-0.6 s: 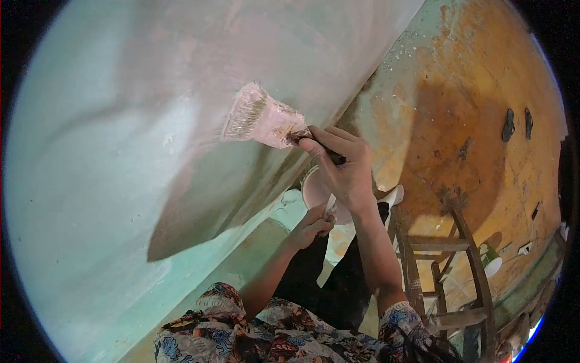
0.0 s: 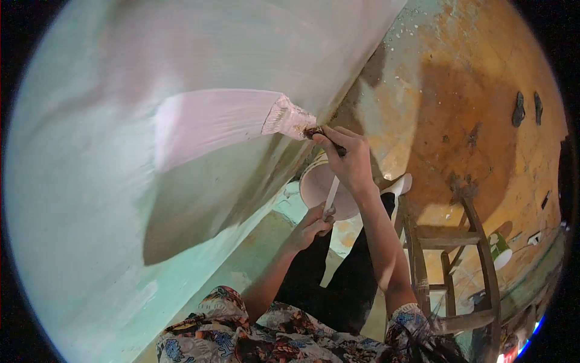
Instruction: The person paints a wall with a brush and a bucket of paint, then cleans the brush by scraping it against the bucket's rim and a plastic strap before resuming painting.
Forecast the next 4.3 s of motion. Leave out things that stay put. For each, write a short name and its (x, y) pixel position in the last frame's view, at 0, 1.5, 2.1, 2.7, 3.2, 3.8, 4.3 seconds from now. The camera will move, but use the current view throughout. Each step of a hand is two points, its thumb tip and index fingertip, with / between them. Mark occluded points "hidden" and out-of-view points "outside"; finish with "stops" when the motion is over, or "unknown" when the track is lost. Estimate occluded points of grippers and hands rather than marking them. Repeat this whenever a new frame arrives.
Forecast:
wide paint brush: (295, 122) (339, 116) (312, 127) (191, 202) (308, 117) (345, 109) (350, 112)
white paint bucket with strap handle: (328, 186) (342, 166) (356, 171) (353, 185) (334, 185) (341, 163) (343, 163)
left hand: (330, 221)/(336, 213) (335, 206)/(329, 204) (337, 220)/(337, 218) (338, 229)/(340, 226) (331, 219)/(339, 211) (333, 203)/(328, 199) (334, 202)/(330, 198)
right hand: (320, 137)/(322, 127) (348, 130)/(348, 127) (329, 151)/(334, 145) (264, 230)/(268, 193) (333, 136)/(336, 126) (353, 121)/(354, 119) (355, 123)/(357, 125)

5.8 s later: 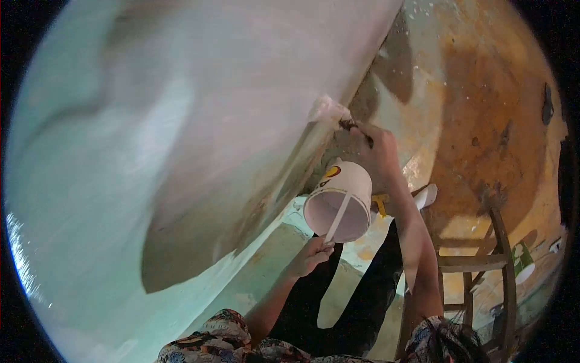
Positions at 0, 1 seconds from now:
wide paint brush: (335, 114) (306, 170)
right hand: (358, 132)/(357, 123) (344, 185)/(335, 176)

